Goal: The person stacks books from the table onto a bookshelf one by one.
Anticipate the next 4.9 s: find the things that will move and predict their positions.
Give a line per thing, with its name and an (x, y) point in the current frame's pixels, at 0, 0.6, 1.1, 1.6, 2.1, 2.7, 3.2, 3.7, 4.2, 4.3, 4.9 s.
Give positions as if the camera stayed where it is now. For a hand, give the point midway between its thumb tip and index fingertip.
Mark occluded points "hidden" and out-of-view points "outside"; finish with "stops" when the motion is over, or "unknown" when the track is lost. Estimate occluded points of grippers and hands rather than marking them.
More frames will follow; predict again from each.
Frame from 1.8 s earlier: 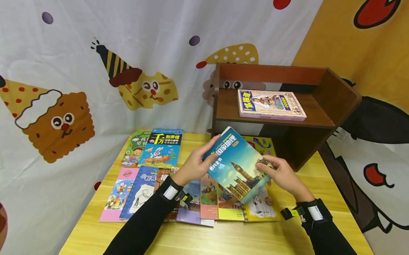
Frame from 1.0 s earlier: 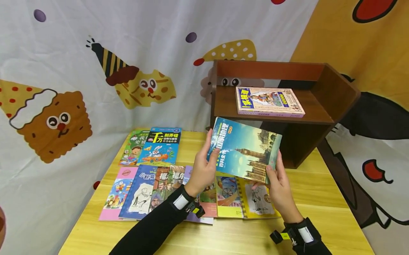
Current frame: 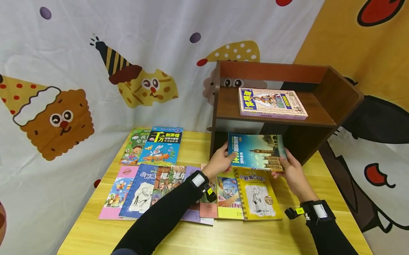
teal book with Big Ben cover: (256, 152) (252, 161) (253, 159) (255, 152) (253, 147) (252, 147) (252, 147) (252, 147) (258, 149) stops
left hand: (233, 147) (234, 157) (238, 170) (236, 162) (235, 158) (233, 161) (232, 161) (232, 161) (236, 160) (237, 164) (222, 178)
right hand: (286, 151) (281, 162) (279, 168) (276, 164) (276, 159) (276, 160) (277, 162) (278, 162) (272, 168) (270, 171) (265, 177)

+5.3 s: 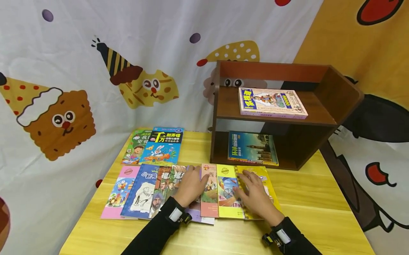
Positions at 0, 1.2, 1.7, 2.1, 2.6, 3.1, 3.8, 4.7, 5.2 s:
pink Journey to the West book: (210, 191) (213, 187) (211, 178) (225, 165) (235, 167) (241, 173) (243, 170) (250, 143) (268, 130)
left hand: (207, 173) (210, 169) (206, 158) (212, 150) (216, 149) (219, 145) (227, 148) (224, 135) (236, 126)
right hand: (240, 181) (229, 185) (232, 181) (242, 169) (249, 169) (255, 166) (259, 161) (283, 156) (305, 136)

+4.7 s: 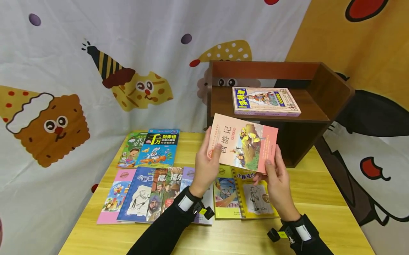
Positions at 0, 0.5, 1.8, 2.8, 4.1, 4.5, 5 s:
pink Journey to the West book: (243, 143) (261, 129) (269, 107) (265, 98) stops
left hand: (218, 136) (229, 126) (245, 114) (245, 110) (209, 159) (188, 164) (153, 141)
right hand: (277, 154) (298, 134) (304, 116) (295, 107) (249, 166) (241, 185) (241, 187)

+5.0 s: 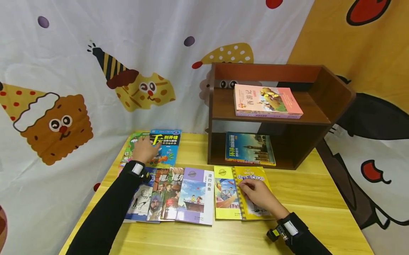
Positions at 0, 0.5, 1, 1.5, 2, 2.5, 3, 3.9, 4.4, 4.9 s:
blue and black book with cartoon rabbit: (162, 148) (162, 148) (163, 146) (164, 138) (166, 123) (193, 138) (215, 144) (230, 159) (230, 158) (238, 142)
left hand: (156, 142) (155, 152) (157, 151) (158, 137) (162, 127) (186, 135) (207, 145) (211, 142) (214, 142) (209, 135)
right hand: (241, 188) (242, 187) (242, 187) (241, 187) (236, 179) (227, 163) (235, 157) (256, 160) (256, 157) (276, 154)

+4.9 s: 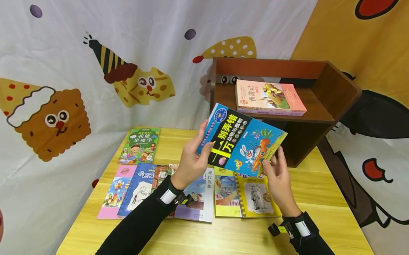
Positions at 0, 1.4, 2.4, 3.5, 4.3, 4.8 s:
blue and black book with cartoon rabbit: (240, 141) (258, 150) (254, 149) (251, 143) stops
left hand: (211, 133) (235, 146) (233, 158) (232, 158) (233, 151) (214, 159)
right hand: (278, 153) (292, 151) (279, 159) (276, 158) (285, 161) (267, 175)

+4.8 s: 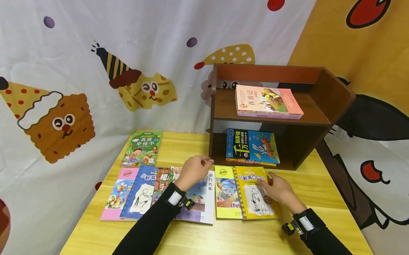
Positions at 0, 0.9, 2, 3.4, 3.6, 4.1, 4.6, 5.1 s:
yellow Diary of a Wimpy Kid book: (256, 193) (257, 190) (245, 177) (247, 145) (249, 145) (266, 134) (278, 107) (271, 108)
left hand: (214, 161) (209, 174) (233, 153) (221, 132) (222, 132) (239, 124) (250, 99) (249, 109)
right hand: (267, 177) (268, 176) (252, 158) (278, 152) (281, 153) (301, 138) (314, 106) (304, 113)

